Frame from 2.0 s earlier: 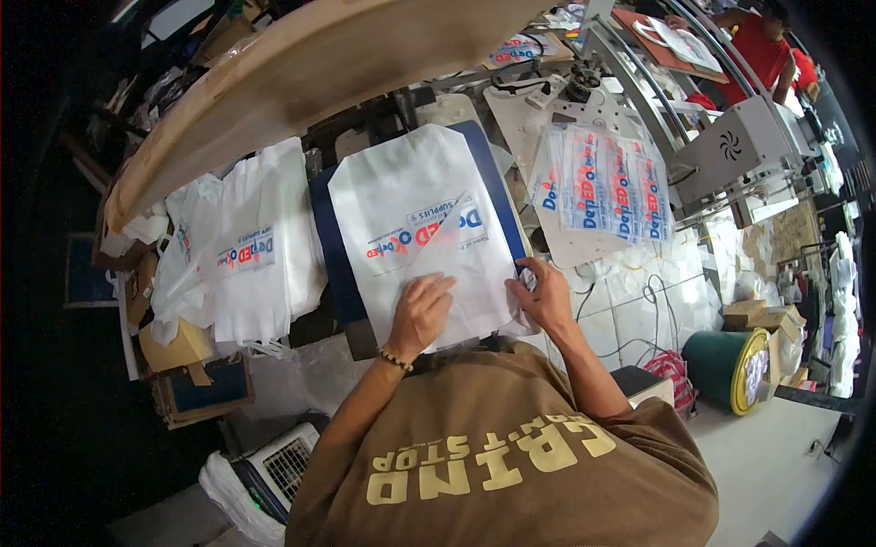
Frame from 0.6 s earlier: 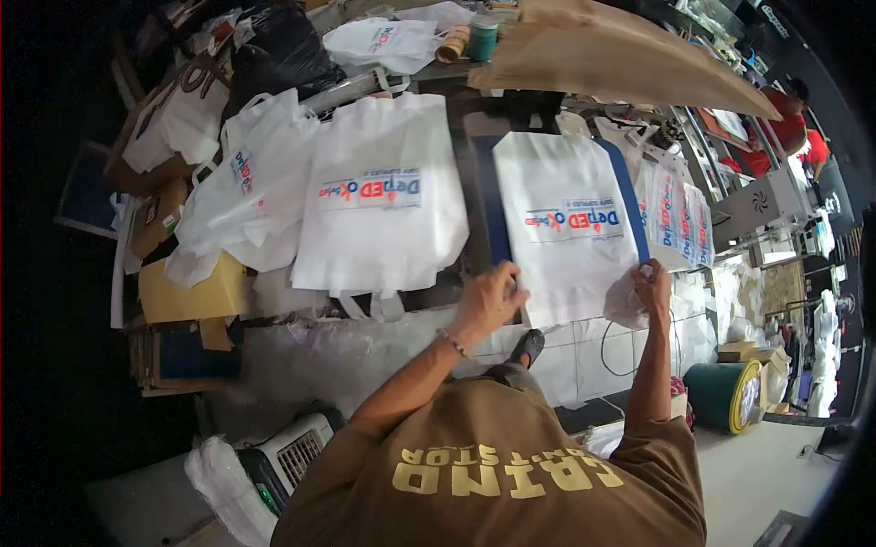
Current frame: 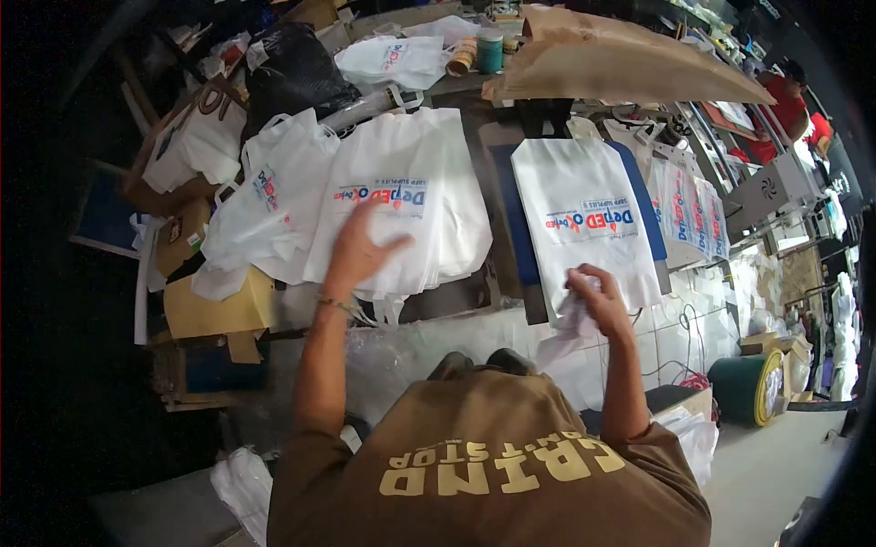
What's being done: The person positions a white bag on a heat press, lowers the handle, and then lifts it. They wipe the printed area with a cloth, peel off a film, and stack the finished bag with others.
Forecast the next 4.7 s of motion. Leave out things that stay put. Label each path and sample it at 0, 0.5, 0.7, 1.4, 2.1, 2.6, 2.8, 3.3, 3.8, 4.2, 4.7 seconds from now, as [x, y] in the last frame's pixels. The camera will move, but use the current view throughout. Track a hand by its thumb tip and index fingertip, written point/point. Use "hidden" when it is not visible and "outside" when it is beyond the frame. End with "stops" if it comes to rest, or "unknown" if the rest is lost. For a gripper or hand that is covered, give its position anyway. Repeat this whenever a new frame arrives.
crumpled white cloth: [569, 328] [552, 319] [546, 324] [464, 279] [468, 267] [477, 265] [490, 256] [321, 230] [302, 233] stops
white printed tote bag: [381, 202] [371, 196] [342, 199] [386, 212] [405, 209] [404, 207] [400, 198] [403, 208] stops
translucent transfer film: [381, 196] [379, 185] [379, 190] [382, 208] [399, 205] [405, 205] [409, 205] [409, 205] [409, 205] [408, 209] [411, 214]
left hand: [397, 224]/[385, 210] [333, 179]/[331, 172] [340, 165]/[339, 157] [409, 226]/[388, 200] [364, 204]/[339, 183] [354, 198]/[336, 175] [377, 217]/[369, 183] [310, 205]/[315, 198] [368, 204]/[358, 188] [371, 221]/[370, 218] [384, 242]/[385, 239]
right hand: [568, 271]/[568, 275] [537, 281]/[540, 295] [532, 284]/[530, 293] [436, 246]/[456, 235] [442, 236]/[459, 231] [464, 230]/[482, 221] [466, 206]/[479, 210] [447, 242]/[474, 219] [448, 247]/[461, 223] stops

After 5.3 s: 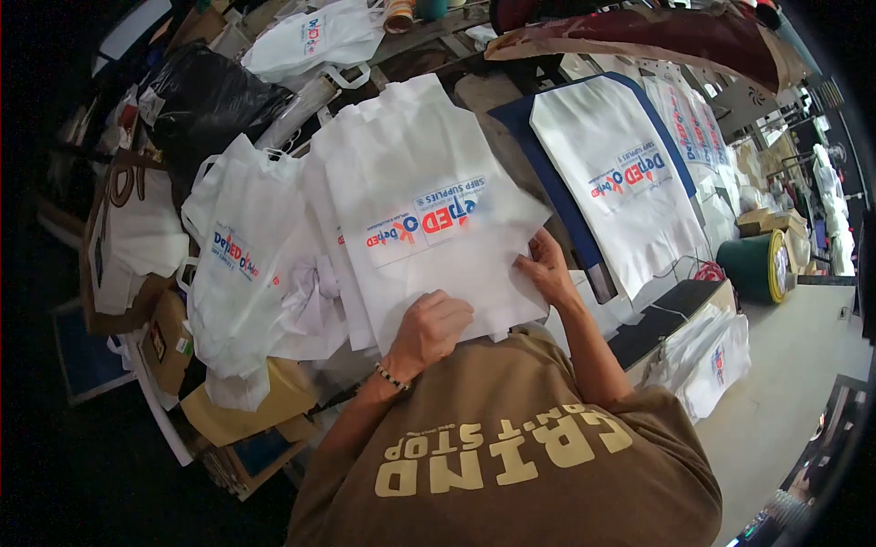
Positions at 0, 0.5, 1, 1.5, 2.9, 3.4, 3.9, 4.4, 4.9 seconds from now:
white printed tote bag: [427, 219] [497, 204] [614, 183] [614, 205] [666, 188] hidden hidden hidden hidden
white printed tote bag: hidden [403, 235] [403, 235] [394, 220] [778, 342] [699, 211] [632, 181] [622, 175] [622, 175]
white printed tote bag: [244, 253] [244, 253] [244, 253] [244, 253] [244, 253] [244, 253] [244, 253] [232, 266] [253, 249]
translucent transfer film: [472, 260] [361, 356] [353, 378] hidden hidden hidden hidden hidden hidden
left hand: [463, 320]/[466, 317] [302, 332]/[302, 327] [297, 345]/[293, 336] [343, 249]/[322, 242] [510, 376]/[495, 342] [642, 183]/[639, 170] [587, 193]/[571, 184] [284, 253]/[266, 238] [211, 226]/[213, 216]
right hand: [510, 254]/[512, 222] [576, 224]/[571, 192] [685, 201]/[676, 179] [697, 207]/[690, 181] [640, 209]/[644, 213] [730, 231]/[694, 209] [679, 188]/[678, 160] [607, 174]/[604, 152] [463, 255]/[460, 245]

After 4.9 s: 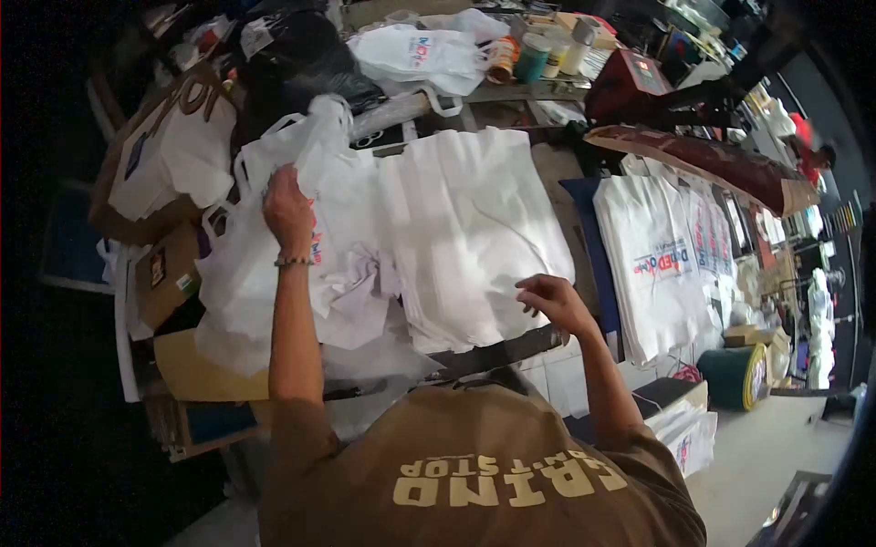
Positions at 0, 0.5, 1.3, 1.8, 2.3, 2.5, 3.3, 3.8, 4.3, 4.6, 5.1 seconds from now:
white printed tote bag: [312, 219] [495, 227] [486, 239] [490, 242] [490, 244] [493, 241] [488, 242] [490, 240] [491, 236] [494, 236] [488, 238]
translucent transfer film: hidden [493, 218] [490, 232] [495, 236] [496, 236] [492, 235] [504, 244] [512, 254] [525, 276] [547, 318] hidden
left hand: [295, 175]/[299, 168] [454, 309]/[462, 301] [424, 275]/[416, 275] [419, 272]/[408, 261] [438, 234]/[428, 210] [440, 228]/[435, 220] [466, 264]/[468, 262] [487, 283]/[489, 282] [507, 312]/[509, 310] [497, 347]/[496, 344] [413, 259]/[388, 237]
right hand: [523, 290]/[518, 283] [594, 240]/[565, 240] [550, 310]/[570, 297] [548, 297]/[563, 282] [554, 286]/[568, 276] [549, 285]/[556, 268] [541, 282]/[544, 263] [541, 281]/[548, 255] [543, 279]/[549, 254] [547, 279]/[556, 253] [556, 265]/[564, 248]

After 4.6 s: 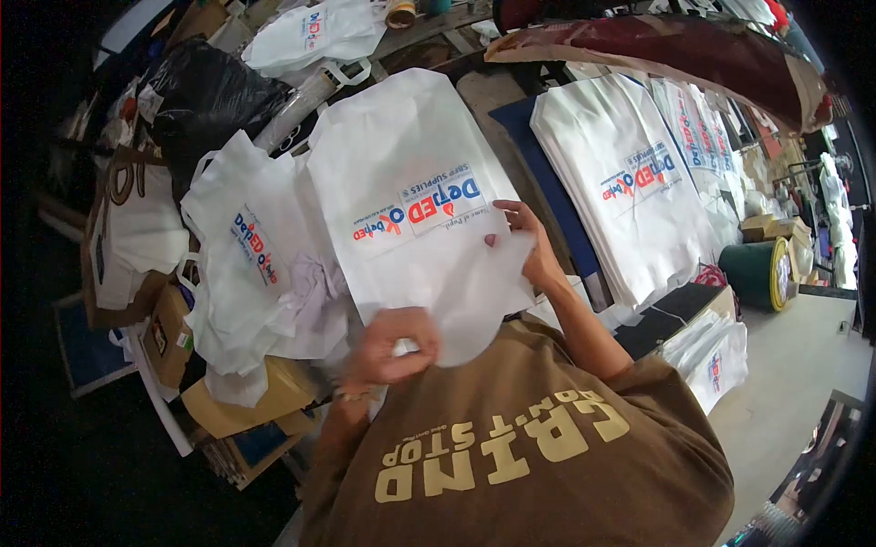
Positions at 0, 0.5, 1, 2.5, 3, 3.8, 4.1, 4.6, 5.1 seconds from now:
white printed tote bag: [418, 205] [407, 214] [464, 222] [644, 182] [658, 184] stops
left hand: [422, 348]/[418, 347] [336, 263]/[309, 247] [393, 224]/[380, 212] [584, 203]/[591, 187] [613, 182]/[620, 173] [600, 199]/[610, 191] [600, 202]/[602, 198] [612, 197]/[592, 189] [614, 178]/[608, 175]
right hand: [490, 237]/[496, 203] [485, 227]/[489, 203] [564, 283]/[583, 206] [642, 225]/[642, 203] [640, 231]/[640, 204] [662, 219]/[653, 199] [671, 221]/[657, 202] [661, 222]/[658, 203] [631, 232]/[639, 212]

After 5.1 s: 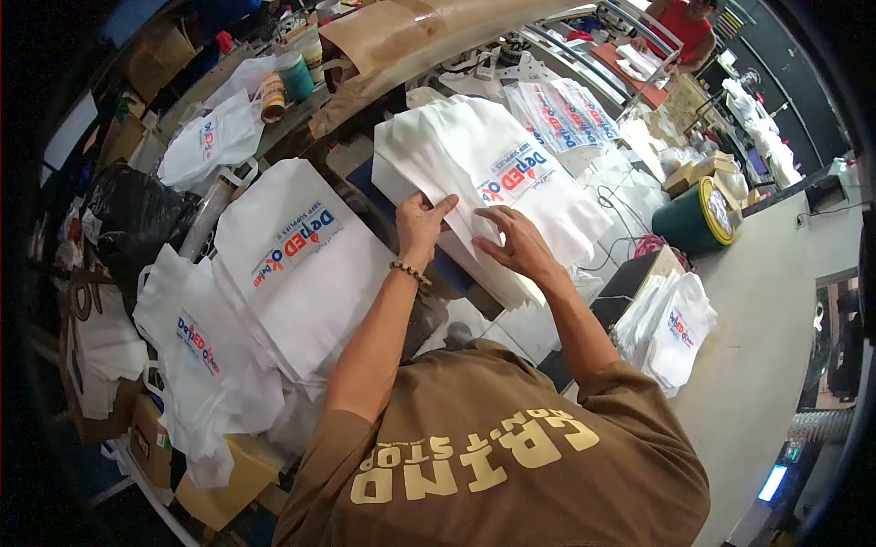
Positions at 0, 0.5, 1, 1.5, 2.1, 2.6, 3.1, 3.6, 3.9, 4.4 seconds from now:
white printed tote bag: [506, 181] [509, 177] [492, 183] [486, 188] [486, 188] [486, 188] [486, 188] [486, 188] [486, 188] hidden
white printed tote bag: [301, 257] [301, 257] [301, 257] [313, 277] [313, 283] [310, 283] [310, 281] [307, 280] [311, 276] [458, 213]
translucent transfer film: [294, 245] [294, 245] [294, 245] [294, 245] [308, 279] [315, 278] [332, 288] [345, 301] [345, 339] [298, 432]
left hand: [452, 193]/[449, 193] [448, 186]/[424, 185] [410, 219]/[399, 217] [320, 323]/[293, 297] [266, 295]/[260, 292] [317, 318]/[315, 318] [343, 332]/[340, 330] [352, 341]/[350, 337] [342, 382]/[340, 379] [266, 415]/[271, 415]
right hand: [481, 234]/[483, 213] [503, 220]/[498, 210] [475, 233]/[448, 213] [381, 290]/[376, 250] [380, 305]/[373, 274] [377, 301]/[371, 273] [376, 299]/[370, 270] [376, 296]/[369, 268] [380, 288]/[366, 262] [533, 208]/[520, 178]

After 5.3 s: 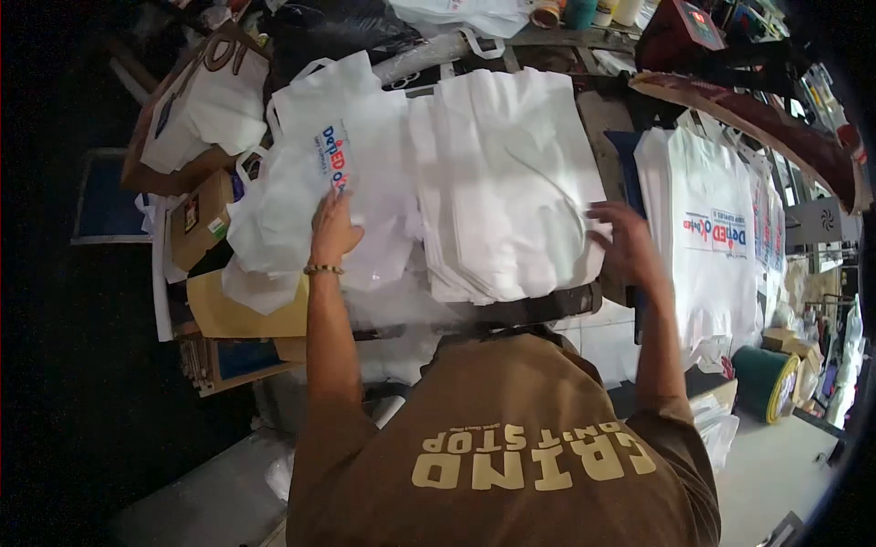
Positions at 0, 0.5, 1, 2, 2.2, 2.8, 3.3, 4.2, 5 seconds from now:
crumpled white cloth: [386, 246] [386, 246] [386, 246] [378, 235] [385, 250] [709, 253] [559, 90] [609, 108] [609, 108]
white printed tote bag: [326, 164] [322, 163] [325, 168] [216, 69] [184, 30] [289, 213] [307, 173] [402, 88] [515, 185]
left hand: [353, 226]/[348, 198] [327, 214]/[320, 213] [313, 204]/[281, 193] [102, 129]/[72, 134] unknown
right hand: [598, 233]/[596, 207] [519, 252]/[514, 221] [520, 254]/[515, 224] [406, 229]/[397, 202] [399, 224]/[393, 215] [724, 206]/[705, 192] [568, 107]/[568, 101] [583, 110]/[553, 117] [580, 282]/[580, 264]

